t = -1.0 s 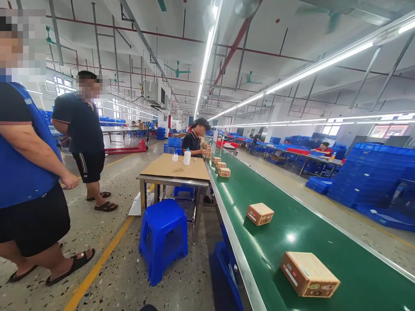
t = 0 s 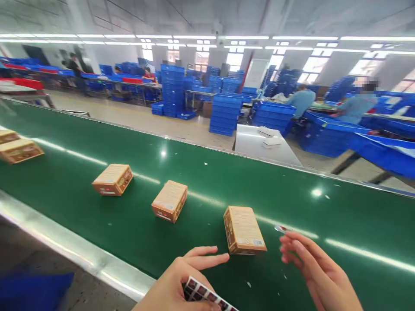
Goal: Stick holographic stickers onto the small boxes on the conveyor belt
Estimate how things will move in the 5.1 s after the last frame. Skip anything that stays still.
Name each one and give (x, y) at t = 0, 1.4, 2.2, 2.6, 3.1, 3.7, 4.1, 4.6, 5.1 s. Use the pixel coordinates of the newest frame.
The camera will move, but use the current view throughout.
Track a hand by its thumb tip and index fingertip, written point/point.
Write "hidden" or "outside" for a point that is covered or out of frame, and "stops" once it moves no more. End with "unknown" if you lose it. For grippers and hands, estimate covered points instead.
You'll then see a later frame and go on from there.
sheet of holographic stickers: (209, 295) outside (238, 288) (238, 286) (275, 307) (290, 309) outside (249, 289) (234, 290)
holographic sticker: (280, 229) hidden (316, 232) (316, 232) (316, 232) (316, 232) (316, 232) (316, 232) hidden
holographic sticker: hidden hidden hidden hidden (270, 211) (282, 215) (294, 219) (316, 226) (316, 226)
left hand: outside outside (230, 258)/(212, 275) (229, 263)/(216, 281) (267, 300)/(265, 309) (291, 309)/outside outside (240, 256)/(223, 272) (234, 260)/(226, 275)
right hand: (294, 245)/(286, 236) (299, 222)/(309, 223) (261, 254)/(254, 248) (274, 241)/(273, 244) (272, 213)/(268, 215) (282, 217)/(285, 226) (302, 216)/(313, 221) (269, 256)/(260, 251) (266, 224)/(264, 231)

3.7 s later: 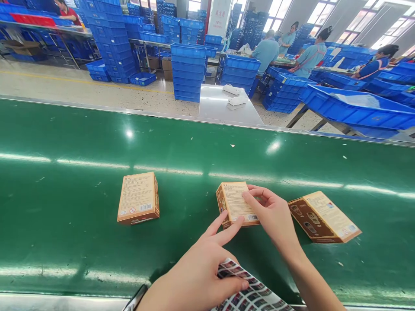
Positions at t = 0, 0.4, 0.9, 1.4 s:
sheet of holographic stickers: (250, 290) (266, 297) (203, 304) (189, 306)
holographic sticker: (238, 201) (251, 209) (278, 226) (278, 226)
left hand: (250, 291)/(252, 302) (268, 296)/(264, 306) (195, 259)/(174, 289) (188, 267)/(180, 289)
right hand: (242, 190)/(245, 197) (260, 184)/(270, 185) (226, 251)/(217, 247) (223, 211)/(223, 217)

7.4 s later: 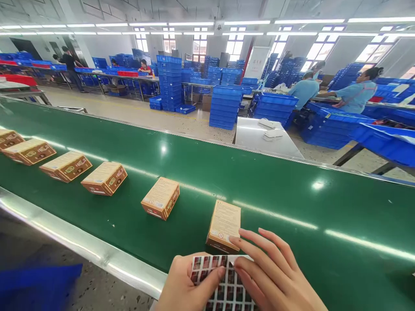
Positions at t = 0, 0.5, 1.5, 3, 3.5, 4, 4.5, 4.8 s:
sheet of holographic stickers: (224, 283) (223, 287) (277, 309) (260, 296) (271, 304) (234, 273) (221, 272) (223, 281)
holographic sticker: hidden (256, 203) hidden (340, 234) (340, 234) (340, 234) hidden hidden
holographic sticker: hidden hidden hidden (257, 209) (267, 212) (281, 217) (298, 222) (298, 222)
holographic sticker: hidden hidden hidden hidden hidden (269, 230) (252, 213) (224, 197)
left hand: (226, 265)/(207, 286) (240, 310)/(243, 309) outside (245, 287)/(250, 297) (254, 300)/(266, 307) (223, 246)/(212, 268) (209, 249)/(207, 265) (213, 266)/(217, 275)
right hand: (246, 266)/(237, 270) (264, 213)/(257, 209) (290, 226)/(297, 229) (258, 208)/(255, 218) (265, 213)/(271, 217) (276, 247)/(266, 242) (258, 225)/(256, 233) (232, 201)/(229, 209)

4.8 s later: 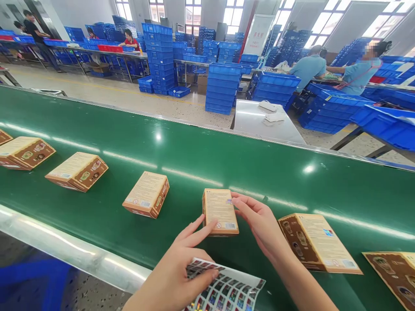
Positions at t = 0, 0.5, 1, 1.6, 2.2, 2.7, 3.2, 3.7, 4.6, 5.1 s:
sheet of holographic stickers: (225, 288) (246, 294) (259, 293) (226, 281) (215, 276) (239, 298) (259, 308) outside (218, 289) (226, 291)
holographic sticker: (230, 201) (274, 215) (331, 234) (331, 234) (331, 234) (331, 234) (331, 234) (331, 234) hidden hidden
holographic sticker: hidden hidden hidden hidden hidden (263, 214) (292, 226) (340, 244) stops
holographic sticker: hidden hidden hidden hidden hidden hidden hidden hidden (250, 205) (219, 203)
left hand: (214, 270)/(218, 280) (236, 284)/(241, 296) (244, 268)/(250, 266) (218, 245)/(217, 259) (204, 242)/(205, 253) (223, 281)/(226, 298) (242, 299)/(253, 310) (267, 295)/(273, 305) (201, 260)/(202, 281) (209, 271)/(209, 296)
right hand: (233, 197)/(230, 204) (244, 205)/(247, 212) (289, 218)/(282, 215) (281, 254)/(272, 252) (259, 242)/(250, 236) (264, 213)/(259, 218) (261, 214)/(259, 219) (295, 213)/(296, 209) (246, 212)/(240, 204) (226, 198)/(226, 207)

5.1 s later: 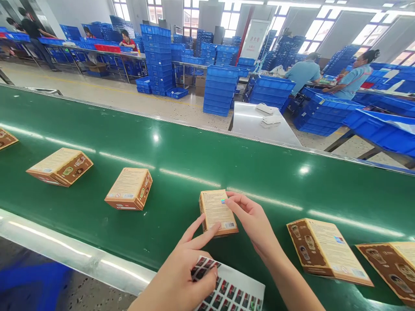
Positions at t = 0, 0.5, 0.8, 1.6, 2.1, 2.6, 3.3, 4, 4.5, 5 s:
sheet of holographic stickers: (228, 288) (248, 293) (248, 288) (206, 283) (204, 283) (225, 287) (223, 293) (167, 280) (186, 292) (209, 294)
holographic sticker: (224, 201) (260, 220) (286, 234) (286, 234) (286, 234) (286, 234) (286, 234) hidden hidden hidden
holographic sticker: hidden hidden hidden (225, 209) (196, 200) (215, 209) (263, 234) stops
left hand: (211, 269)/(211, 293) (229, 281)/(230, 299) (230, 265)/(225, 287) (190, 260)/(186, 272) (190, 267)/(195, 276) (204, 277)/(211, 288) (218, 271)/(200, 285) (160, 246)/(158, 258) (178, 271)/(178, 281) (195, 279)/(196, 292)
right hand: (227, 198)/(226, 207) (240, 201)/(245, 203) (258, 205)/(257, 201) (231, 205)/(226, 211) (203, 195)/(204, 201) (215, 197)/(224, 197) (220, 258)/(209, 258) (195, 194)/(191, 196) (185, 191)/(187, 195) (197, 195)/(200, 199)

